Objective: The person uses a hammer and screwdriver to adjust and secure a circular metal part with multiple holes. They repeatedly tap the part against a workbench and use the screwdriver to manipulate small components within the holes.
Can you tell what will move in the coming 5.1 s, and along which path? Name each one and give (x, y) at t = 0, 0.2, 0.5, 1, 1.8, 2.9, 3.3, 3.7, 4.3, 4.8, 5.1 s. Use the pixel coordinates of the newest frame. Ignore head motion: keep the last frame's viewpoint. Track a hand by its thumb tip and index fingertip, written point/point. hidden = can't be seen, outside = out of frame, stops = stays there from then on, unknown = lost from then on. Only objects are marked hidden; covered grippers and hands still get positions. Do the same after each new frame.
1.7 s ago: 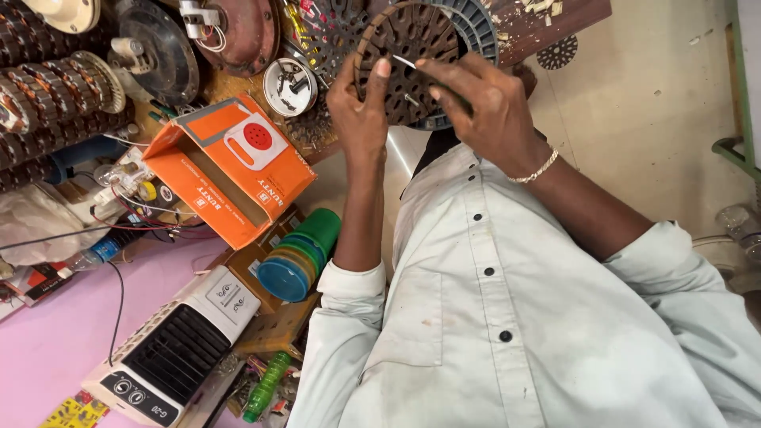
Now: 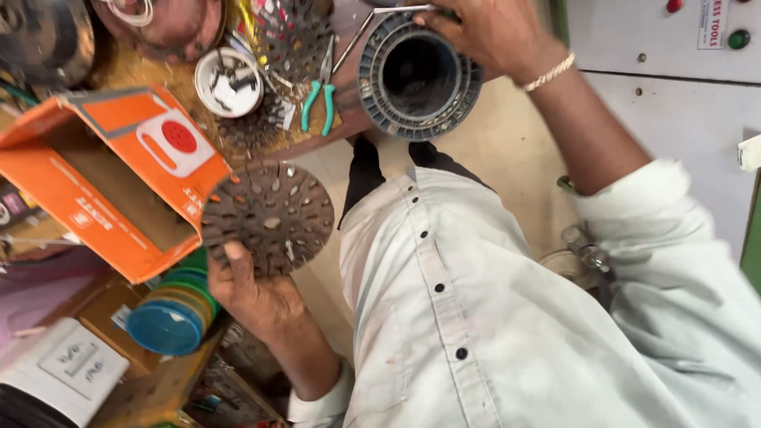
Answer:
round slotted metal disc: (269, 221) (280, 233) (271, 255) (266, 260) (228, 301) (234, 304) (239, 294) (264, 286) (270, 287) (285, 284) (283, 289)
green-handled screwdriver: (422, 8) hidden hidden hidden hidden hidden (432, 90) (422, 80) (425, 96) (398, 73) (386, 56)
left hand: (236, 241)/(222, 211) (248, 253)/(249, 233) (241, 278)/(248, 259) (235, 285)/(244, 265) (203, 331)/(200, 318) (205, 333)/(207, 315) (205, 322)/(207, 300) (231, 313)/(234, 296) (232, 309)/(237, 287) (253, 306)/(261, 290) (250, 308)/(261, 284)

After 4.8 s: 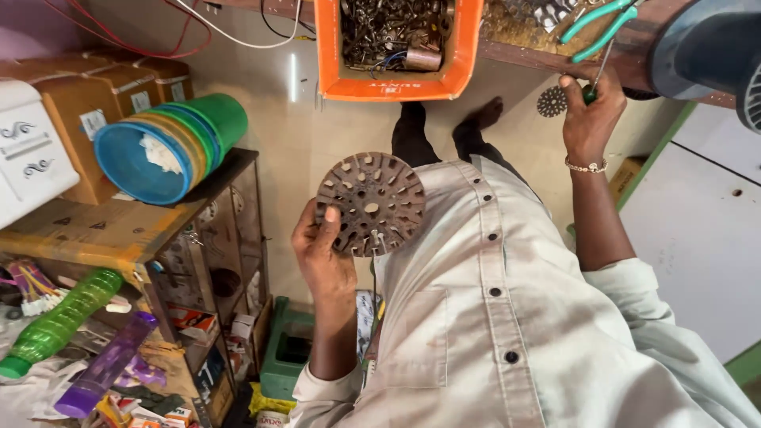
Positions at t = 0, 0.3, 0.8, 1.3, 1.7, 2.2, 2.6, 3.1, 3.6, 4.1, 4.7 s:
round slotted metal disc: (371, 206) (375, 212) (341, 239) (289, 270) (290, 291) (297, 252) (292, 259) (324, 263) (375, 198) (426, 132) (612, 165)
green-handled screwdriver: (596, 80) (593, 54) (639, 51) hidden hidden hidden (623, 123) (631, 199) (546, 191) (567, 264) (687, 247)
left hand: (329, 209)/(333, 193) (334, 210)/(342, 189) (288, 265)/(299, 239) (237, 274)/(246, 243) (249, 290)/(253, 251) (246, 253)/(257, 220) (245, 263)/(247, 227) (251, 247)/(255, 207) (365, 128)/(399, 97) (410, 57)/(445, 47) (624, 131)/(638, 116)
right hand: (561, 76)/(571, 72) (561, 60)/(570, 47) (623, 11)/(631, 10) (430, 96)/(418, 77) (447, 89)/(420, 75) (527, 54)/(547, 41) (606, 139)/(624, 122) (610, 199)/(608, 194) (542, 187)/(532, 197) (568, 251)/(560, 246) (685, 235)/(704, 234)

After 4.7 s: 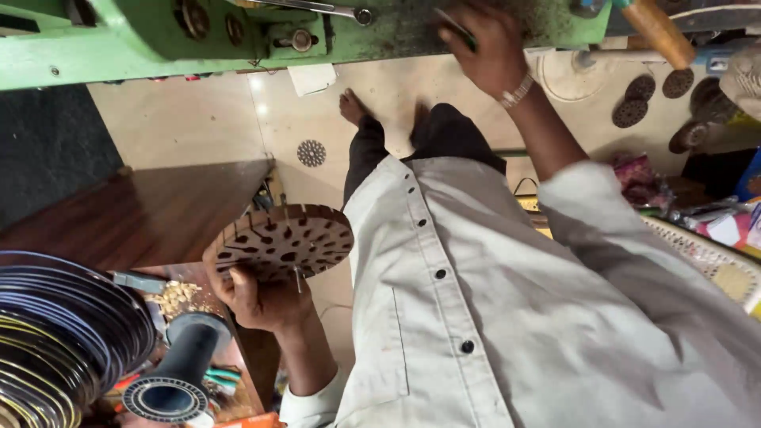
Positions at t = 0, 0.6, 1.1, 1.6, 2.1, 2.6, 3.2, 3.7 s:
round slotted metal disc: (283, 243) (293, 252) (317, 244) (314, 248) (317, 187) (295, 193) (270, 186) (285, 188)
green-handled screwdriver: (461, 32) hidden hidden (520, 33) (512, 54) (367, 143) (345, 157) (355, 162)
small metal pin: hidden hidden hidden (476, 29) (465, 64) hidden hidden hidden
left hand: (233, 275)/(234, 246) (261, 289)/(263, 262) (288, 275)/(291, 249) (281, 269)/(284, 246) (320, 177)/(313, 154) (329, 179)/(318, 152) (337, 171)/(315, 150) (355, 168)/(321, 146)
right hand: (446, 35)/(444, 18) (464, 4)/outside (491, 2)/outside (492, 32)/(483, 24) (468, 61)/(472, 60) (340, 154)/(337, 146) (332, 146)/(340, 144) (339, 150)/(344, 146)

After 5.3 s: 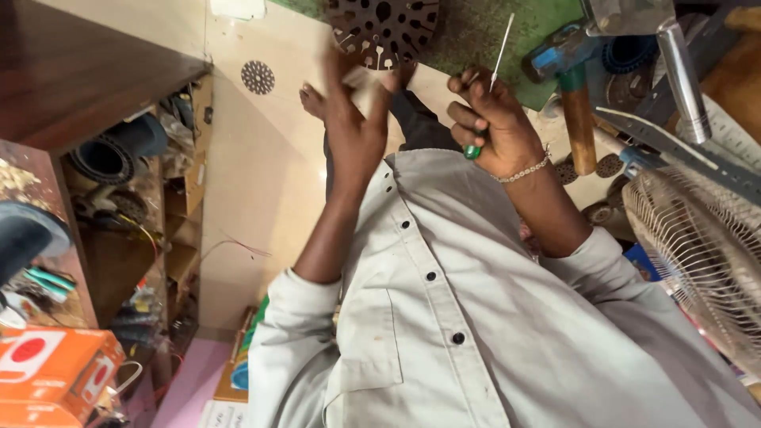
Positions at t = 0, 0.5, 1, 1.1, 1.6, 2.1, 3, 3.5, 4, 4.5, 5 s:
green-handled screwdriver: (491, 86) (482, 72) hidden hidden hidden hidden hidden hidden hidden hidden hidden
blue-headed hammer with wooden handle: (573, 83) (573, 83) (573, 83) (573, 83) (520, 69) (495, 50) (475, 56) (476, 62) (482, 48) (413, 63) (392, 32)
small metal pin: hidden (438, 93) (433, 73) (432, 69) (429, 52) (421, 51) (406, 49) (402, 54) (397, 46) (403, 39) (396, 36)
left hand: (392, 81)/(339, 36) (428, 103)/(435, 95) (402, 106)/(417, 119) (416, 96)/(430, 104) (419, 54)/(433, 59) (414, 59)/(419, 59) (394, 57)/(400, 48) (396, 59)/(389, 51) (399, 53)/(389, 50) (402, 45)/(393, 43) (395, 43)/(388, 44)
right hand: (482, 88)/(471, 84) (464, 84)/(459, 99) (596, 25)/(610, 10) (593, 37)/(610, 18) (557, 48)/(546, 45) (527, 54)/(526, 58) (516, 60)/(523, 61) (515, 69)/(526, 67) (525, 73)/(549, 60) (500, 94)/(521, 72) (494, 66)/(513, 30)

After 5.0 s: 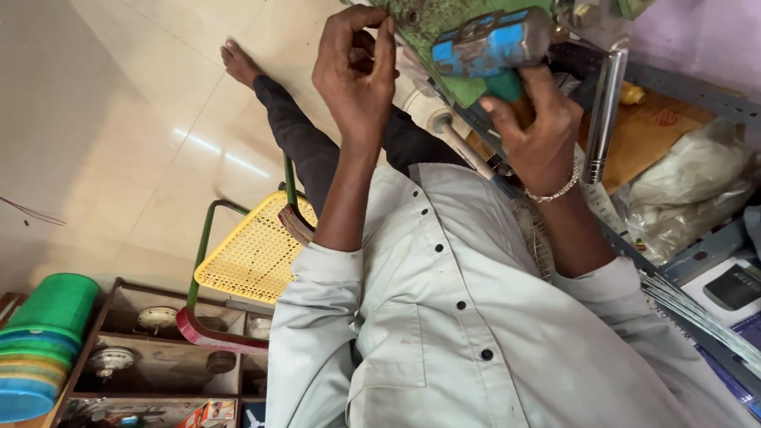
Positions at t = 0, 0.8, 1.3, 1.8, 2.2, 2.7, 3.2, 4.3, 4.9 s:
blue-headed hammer with wooden handle: (499, 69) (466, 32) (454, 29) (470, 27) (460, 22) (470, 26) (468, 29) (449, 19) (452, 20)
right hand: (485, 94)/(513, 62) (464, 48)/(484, 30) (462, 42)/(472, 17) (460, 38)/(478, 5) (463, 37)/(479, 2) (455, 41)/outside (466, 36)/(483, 12) (449, 39)/(468, 8) (446, 39)/(466, 6)

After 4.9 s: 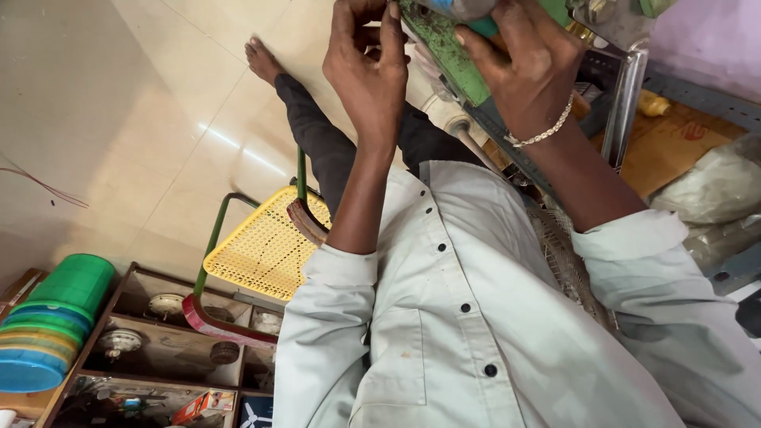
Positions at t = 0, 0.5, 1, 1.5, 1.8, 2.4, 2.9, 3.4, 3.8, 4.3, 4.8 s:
blue-headed hammer with wooden handle: (473, 13) (483, 17) (487, 12) (487, 5) (454, 17) (491, 15) (457, 13) (481, 6) (458, 3) outside outside
left hand: (390, 8)/(382, 3) (389, 10)/outside (380, 14)/outside (378, 14)/outside (380, 11)/(375, 4) (386, 13)/(376, 11) (382, 7)/(371, 8) (382, 6)/(370, 4) (383, 5)/(372, 9) (382, 0)/(373, 2) (387, 0)/outside
right hand: (465, 33)/outside (468, 27)/outside (466, 25)/outside (471, 22)/outside (468, 41)/(485, 9) (462, 47)/(492, 37) (450, 38)/(483, 24) (447, 29)/(471, 1) (449, 25)/(476, 9) (453, 27)/(477, 5) (457, 21)/(480, 13)

